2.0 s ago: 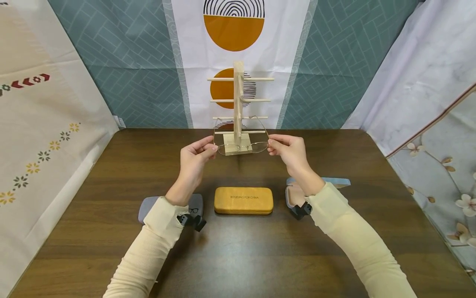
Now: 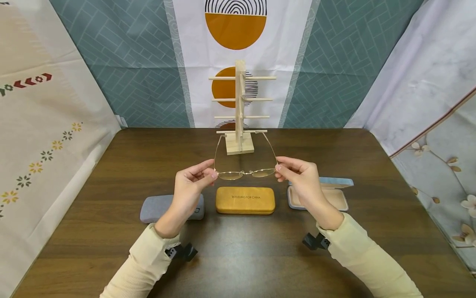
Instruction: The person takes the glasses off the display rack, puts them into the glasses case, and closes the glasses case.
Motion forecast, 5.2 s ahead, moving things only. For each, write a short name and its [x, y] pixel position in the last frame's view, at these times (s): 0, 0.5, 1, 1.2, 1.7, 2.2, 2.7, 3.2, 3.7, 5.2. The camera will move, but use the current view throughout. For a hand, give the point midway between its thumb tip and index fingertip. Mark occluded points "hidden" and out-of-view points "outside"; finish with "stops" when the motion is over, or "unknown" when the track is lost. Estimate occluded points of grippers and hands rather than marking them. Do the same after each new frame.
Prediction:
gold wire-frame glasses: [246, 171] [246, 176] [246, 179] stops
left hand: [214, 167] [213, 173] [213, 176] [213, 177] [214, 179] [215, 181] [216, 183] stops
right hand: [275, 163] [274, 168] [274, 169] [273, 170] [273, 171] stops

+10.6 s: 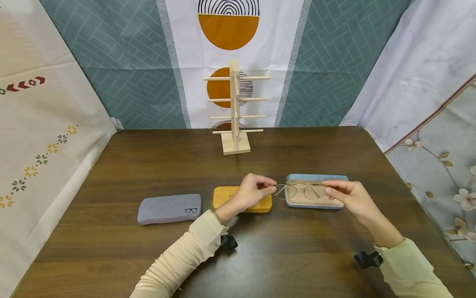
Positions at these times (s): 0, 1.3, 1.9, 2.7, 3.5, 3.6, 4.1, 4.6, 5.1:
gold wire-frame glasses: [300, 189] [311, 192] stops
left hand: [274, 187] [288, 190] [288, 195] [290, 196] [288, 180] [287, 176] [293, 176] [293, 181] [294, 187]
right hand: [322, 187] [333, 192] [334, 192] [335, 193] [346, 184] [347, 181] [342, 177] [343, 181] [343, 187]

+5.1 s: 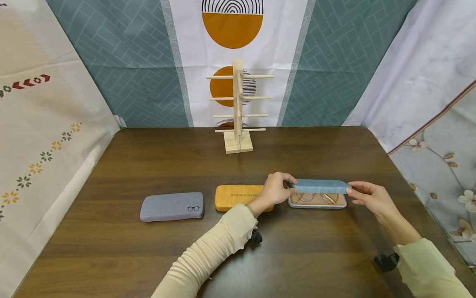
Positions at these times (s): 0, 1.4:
right hand: [346, 187] [335, 190]

